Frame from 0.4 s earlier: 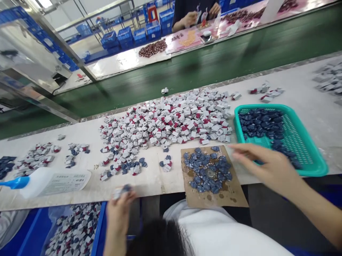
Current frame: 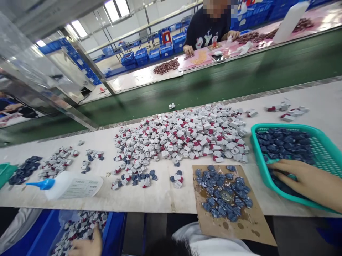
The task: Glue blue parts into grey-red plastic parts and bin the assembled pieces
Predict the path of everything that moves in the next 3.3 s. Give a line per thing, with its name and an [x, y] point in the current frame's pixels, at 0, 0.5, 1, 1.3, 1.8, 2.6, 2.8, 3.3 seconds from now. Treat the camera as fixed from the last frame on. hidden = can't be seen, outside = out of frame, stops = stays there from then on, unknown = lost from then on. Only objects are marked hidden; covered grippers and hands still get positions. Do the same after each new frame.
grey-red plastic part: [172, 106] [164, 104] [160, 105] [158, 114] [190, 178] [198, 189] [199, 189] [198, 186]
small blue plastic part: hidden hidden hidden hidden [281, 176] [226, 189] hidden hidden

